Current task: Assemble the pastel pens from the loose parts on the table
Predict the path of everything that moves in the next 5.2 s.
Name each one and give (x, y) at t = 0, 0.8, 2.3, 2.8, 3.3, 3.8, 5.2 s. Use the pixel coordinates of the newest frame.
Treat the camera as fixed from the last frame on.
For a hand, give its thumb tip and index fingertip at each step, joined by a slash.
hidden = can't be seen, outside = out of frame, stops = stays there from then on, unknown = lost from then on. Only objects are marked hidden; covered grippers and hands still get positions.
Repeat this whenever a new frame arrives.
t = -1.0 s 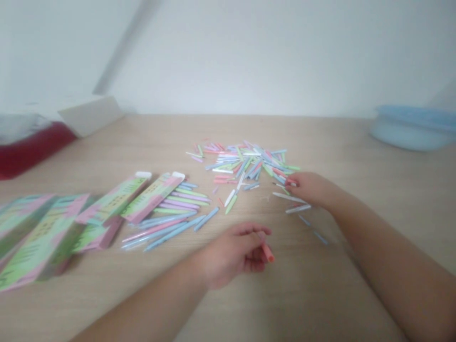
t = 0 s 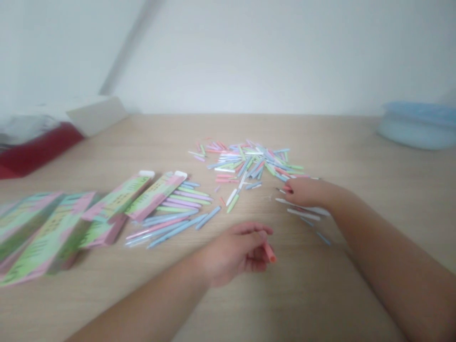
left hand: (271, 233)/(271, 233) (272, 233)/(271, 233) (272, 234)/(271, 234) (274, 237)/(277, 235) (275, 241)/(280, 239) (276, 240)/(279, 238) (262, 234)/(265, 222)

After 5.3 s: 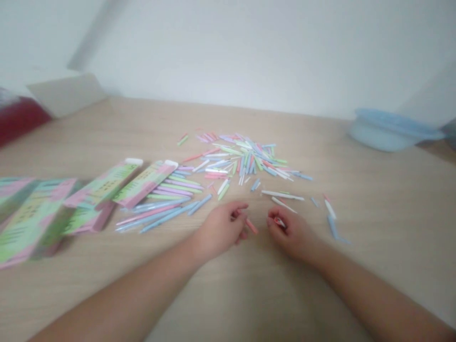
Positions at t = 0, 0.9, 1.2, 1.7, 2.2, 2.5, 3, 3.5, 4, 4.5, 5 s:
pink pen barrel: (252, 225) (255, 220) (256, 218) stops
short pink pen section: (276, 220) (273, 224) (272, 224) (272, 225) (271, 222) (270, 224) (269, 226) (268, 225) (269, 228) (266, 226) (266, 234)
thin white pen refill: (281, 223) (278, 226) (277, 227) (277, 228) (276, 224) (268, 222) (263, 226) (262, 227) (262, 228) (262, 230) (256, 226)
left hand: (246, 217)/(248, 207) (252, 226)/(256, 217) (244, 218)/(250, 214) (258, 233)/(266, 227) (255, 231)/(264, 232) (252, 222)/(261, 225) (252, 221)/(258, 226) (253, 225)/(259, 228) (256, 230)/(263, 228) (257, 229)/(262, 231) (260, 227)/(263, 228)
right hand: (267, 222)/(267, 225) (263, 226)/(263, 231) (261, 226)/(262, 234) (262, 229)/(261, 235) (264, 229)/(262, 234) (270, 223)/(275, 236) (266, 227)/(275, 239) (263, 230)/(272, 238) (266, 233)/(272, 241) (262, 233)/(266, 239) (263, 235)/(263, 241)

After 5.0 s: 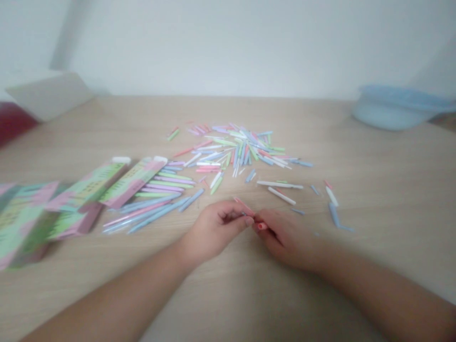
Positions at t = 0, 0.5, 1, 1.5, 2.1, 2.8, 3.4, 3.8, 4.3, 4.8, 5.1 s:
pink pen barrel: (244, 205) (244, 205) (244, 205) (244, 205) (244, 205) (244, 205) (244, 205) (242, 209) (241, 212) (251, 221) (258, 221)
short pink pen section: (261, 226) (263, 214) (257, 219) (254, 220) (254, 218) hidden hidden hidden hidden hidden hidden
left hand: (253, 219)/(257, 220) (245, 216)/(259, 211) (250, 224)/(256, 229) (248, 223)/(257, 219) (241, 231)/(253, 195) (246, 233)/(249, 189) (221, 209)/(238, 181) (238, 220)/(249, 212) (243, 213)/(242, 214) (247, 221)/(245, 224) (245, 220)/(246, 223)
right hand: (258, 227)/(258, 234) (264, 220)/(255, 223) (257, 222)/(255, 225) (253, 223)/(252, 223) (255, 223)/(246, 214) (247, 232)/(240, 230) (244, 245)/(239, 250) (263, 229)/(267, 236) (265, 221)/(271, 229) (260, 225)/(260, 226) (270, 227)/(268, 218)

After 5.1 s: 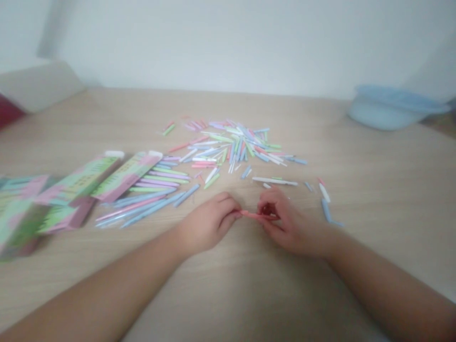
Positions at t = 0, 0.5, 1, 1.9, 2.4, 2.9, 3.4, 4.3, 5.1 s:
left hand: (240, 215)/(241, 218) (241, 217)/(241, 221) (241, 213)/(242, 218) (240, 212)/(238, 219) (239, 211)/(233, 224) (238, 212)/(235, 222) (237, 211)/(233, 222) (239, 214)/(235, 224) (238, 215)/(237, 221)
right hand: (264, 221)/(261, 213) (258, 217)/(260, 224) (262, 216)/(254, 217) (264, 215)/(262, 218) (263, 217)/(264, 223) (265, 220)/(260, 217) (266, 221)/(258, 210) (260, 226)/(262, 221) (263, 219)/(258, 219)

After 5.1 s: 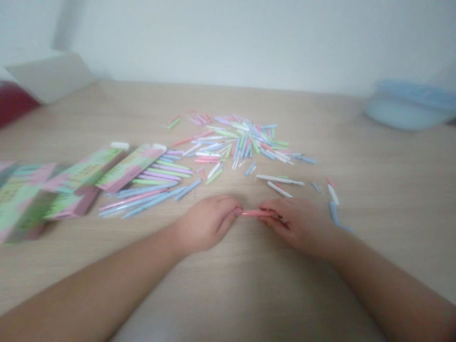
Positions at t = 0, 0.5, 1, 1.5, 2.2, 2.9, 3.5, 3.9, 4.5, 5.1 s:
pink pen barrel: (256, 213) (253, 213) (255, 212) (240, 198) (244, 196) (258, 198) (259, 198) (259, 198) (255, 205) (245, 208)
left hand: (239, 213)/(238, 218) (241, 214)/(239, 218) (240, 212)/(241, 211) (235, 203)/(235, 203) (238, 207)/(247, 197) (245, 221)/(252, 215) (240, 220)/(245, 216) (239, 219)/(243, 217) (240, 225)/(245, 222) (238, 210)/(246, 203)
right hand: (265, 219)/(260, 218) (264, 216)/(264, 218) (264, 212)/(263, 215) (259, 228)/(275, 231) (260, 221)/(260, 219) (249, 221)/(251, 225) (246, 221)/(242, 219) (248, 222)/(239, 219) (267, 233)/(253, 235) (268, 224)/(241, 208)

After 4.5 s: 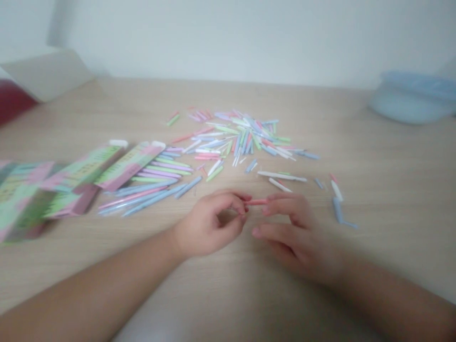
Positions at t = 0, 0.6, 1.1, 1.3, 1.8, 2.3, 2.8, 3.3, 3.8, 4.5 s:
pink pen barrel: (256, 202) (246, 205) (252, 210) (254, 212) (250, 216) (248, 222) (234, 180) (216, 168) (200, 157) (200, 157)
pastel blue pen: (189, 187) (189, 187) (189, 187) (189, 187) (189, 187) (189, 187) (189, 187) (187, 188) (184, 189) (229, 191)
left hand: (242, 223)/(246, 220) (239, 207)/(247, 201) (233, 206)/(252, 205) (237, 210)/(248, 204) (244, 225)/(240, 219) (244, 228)/(245, 221) (257, 251)/(262, 250) unknown
right hand: (269, 230)/(255, 233) (270, 221)/(243, 205) (263, 229)/(241, 215) (263, 228)/(240, 216) (258, 231)/(241, 222) (258, 233)/(245, 234) (238, 191)/(211, 188) (155, 170)/(148, 173) (172, 175)/(172, 175) (217, 189)/(217, 193)

